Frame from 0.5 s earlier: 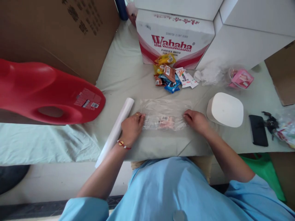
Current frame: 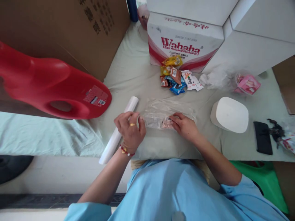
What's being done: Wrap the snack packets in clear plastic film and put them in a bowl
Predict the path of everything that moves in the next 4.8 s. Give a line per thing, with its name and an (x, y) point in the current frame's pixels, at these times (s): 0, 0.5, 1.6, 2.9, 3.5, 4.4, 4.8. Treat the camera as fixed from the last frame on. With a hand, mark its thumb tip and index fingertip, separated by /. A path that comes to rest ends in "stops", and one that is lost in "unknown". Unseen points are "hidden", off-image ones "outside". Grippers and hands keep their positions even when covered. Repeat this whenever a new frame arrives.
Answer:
clear plastic film sheet: (166, 117) (165, 113) (168, 122) (175, 124) (164, 117) (173, 129) (231, 110)
pale pink snack packet: (168, 123) hidden (169, 123) (170, 122) (164, 118) (173, 129) (231, 111)
left hand: (142, 119)/(141, 113) (168, 126)/(173, 121) (144, 123)/(148, 121) (172, 136)/(178, 124) (158, 133)/(162, 128) (176, 132)/(175, 129) (134, 135)/(127, 128)
right hand: (172, 123)/(168, 118) (175, 106)/(173, 99) (170, 129)/(162, 127) (185, 130)/(185, 131) (162, 119)/(165, 117) (179, 130)/(175, 124) (234, 107)/(232, 104)

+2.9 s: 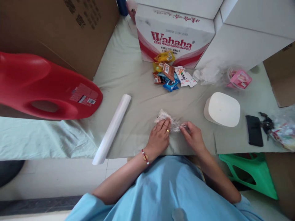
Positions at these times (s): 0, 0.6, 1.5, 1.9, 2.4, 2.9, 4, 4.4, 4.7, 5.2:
clear plastic film sheet: (169, 122) (158, 115) (166, 126) (223, 104) (214, 111) stops
pale pink snack packet: (164, 119) (157, 115) (166, 126) (223, 106) (213, 111) stops
clear plastic film sheet: hidden hidden hidden hidden hidden hidden (218, 106) (173, 120) (175, 127) (171, 123)
roll of plastic film: (112, 129) (112, 129) (112, 129) (112, 129) (101, 122) hidden (88, 121) stops
left hand: (166, 133)/(172, 122) (152, 131)/(156, 126) (169, 129)/(169, 126) (126, 135)/(119, 127) (98, 137)/(91, 130) unknown
right hand: (179, 126)/(179, 128) (156, 117)/(159, 115) (172, 127)/(168, 121) (225, 102)/(224, 99) (233, 91)/(237, 87) (236, 94)/(232, 93) (217, 115)/(215, 114) (177, 151)/(168, 154) (197, 128)/(187, 124) (188, 122)/(189, 120)

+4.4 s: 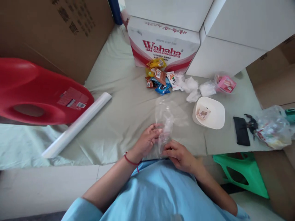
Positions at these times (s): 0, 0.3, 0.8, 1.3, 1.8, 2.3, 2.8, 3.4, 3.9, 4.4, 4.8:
clear plastic film sheet: (165, 123) (168, 130) (165, 126) (160, 129) (158, 130) (156, 128) (159, 126) (155, 128) stops
brown snack packet: (159, 76) (159, 76) (159, 76) (159, 76) (159, 76) (159, 76) (159, 76) (159, 76) (159, 76) (171, 74) (158, 128)
left hand: (160, 128)/(161, 126) (163, 129)/(165, 132) (146, 121)/(147, 125) (133, 120)/(134, 123) (144, 126)/(147, 117) (147, 128)/(146, 115) (148, 128)/(144, 114) (148, 128)/(141, 113) stops
right hand: (168, 153)/(159, 156) (187, 130)/(179, 127) (179, 124)/(181, 123) (187, 120)/(188, 120) (175, 130)/(177, 122) (168, 129)/(162, 119) (191, 147)/(186, 149) (166, 127)/(162, 118) (169, 96)/(168, 89) (170, 73)/(169, 75) (163, 140)/(156, 128)

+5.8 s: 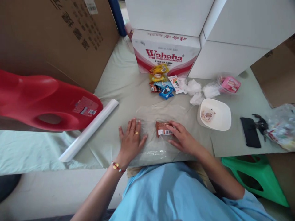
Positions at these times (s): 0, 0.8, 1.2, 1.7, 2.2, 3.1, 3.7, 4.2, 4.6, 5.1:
clear plastic film sheet: (161, 131) (162, 125) (160, 125) (158, 122) (161, 128) (165, 130) (174, 126) (169, 126) (159, 125) (165, 124)
brown snack packet: (164, 129) (166, 129) (166, 129) (169, 128) (165, 128) (165, 128) (166, 126) (166, 125) (159, 125) (165, 124)
left hand: (144, 135)/(141, 121) (138, 129)/(136, 134) (116, 134)/(117, 127) (164, 134)/(170, 128) (160, 140)/(166, 136) (142, 131)/(140, 122) (170, 133)/(174, 127) (170, 136)/(173, 131) (161, 141)/(165, 136) (150, 136)/(151, 131)
right hand: (170, 141)/(165, 128) (185, 127)/(182, 129) (181, 116)/(179, 112) (161, 113)/(159, 110) (167, 133)/(161, 135) (167, 140)/(162, 133) (173, 139)/(167, 135) (176, 124)/(175, 125) (159, 125)/(160, 126) (166, 127)/(163, 122)

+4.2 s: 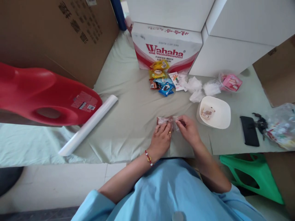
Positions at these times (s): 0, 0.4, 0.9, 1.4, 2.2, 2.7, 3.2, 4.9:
clear plastic film sheet: (168, 123) (158, 122) (164, 120) (196, 122) (253, 64) (241, 72) (229, 79) (229, 79)
brown snack packet: (165, 122) (158, 122) (164, 120) (196, 122) (253, 64) (241, 72) (229, 79) (229, 79)
left hand: (169, 133)/(172, 128) (160, 138)/(164, 133) (149, 133)/(150, 127) (162, 136)/(164, 135) (139, 141)/(141, 139) stops
right hand: (175, 121)/(174, 122) (158, 122)/(159, 123) (165, 124)/(162, 119) (204, 121)/(199, 116) (261, 57)/(252, 58) unknown

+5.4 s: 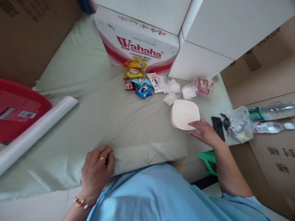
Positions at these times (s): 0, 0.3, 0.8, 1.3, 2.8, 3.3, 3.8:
clear plastic film sheet: (203, 85) (203, 85) (203, 85) (203, 85) hidden hidden (223, 75)
brown snack packet: (203, 85) (203, 85) (203, 85) (203, 85) hidden hidden (223, 75)
white plastic bowl: (185, 115) (197, 123) (217, 134) (186, 92) (178, 86) stops
clear tub with pink contents: (203, 86) (203, 86) (203, 86) (203, 86) hidden hidden (221, 77)
bunch of crumpled plastic film: (176, 90) (176, 90) (174, 88) (149, 90) (148, 96) stops
blue snack packet: (144, 91) (144, 91) (144, 91) (131, 100) stops
left hand: (111, 154)/(114, 151) (134, 135)/(138, 132) (182, 100)/(184, 98) (160, 109)/(163, 109) (97, 160)/(95, 146) unknown
right hand: (191, 131)/(188, 126) (206, 140)/(201, 137) (220, 156)/(217, 152) (191, 107)/(188, 105) unknown

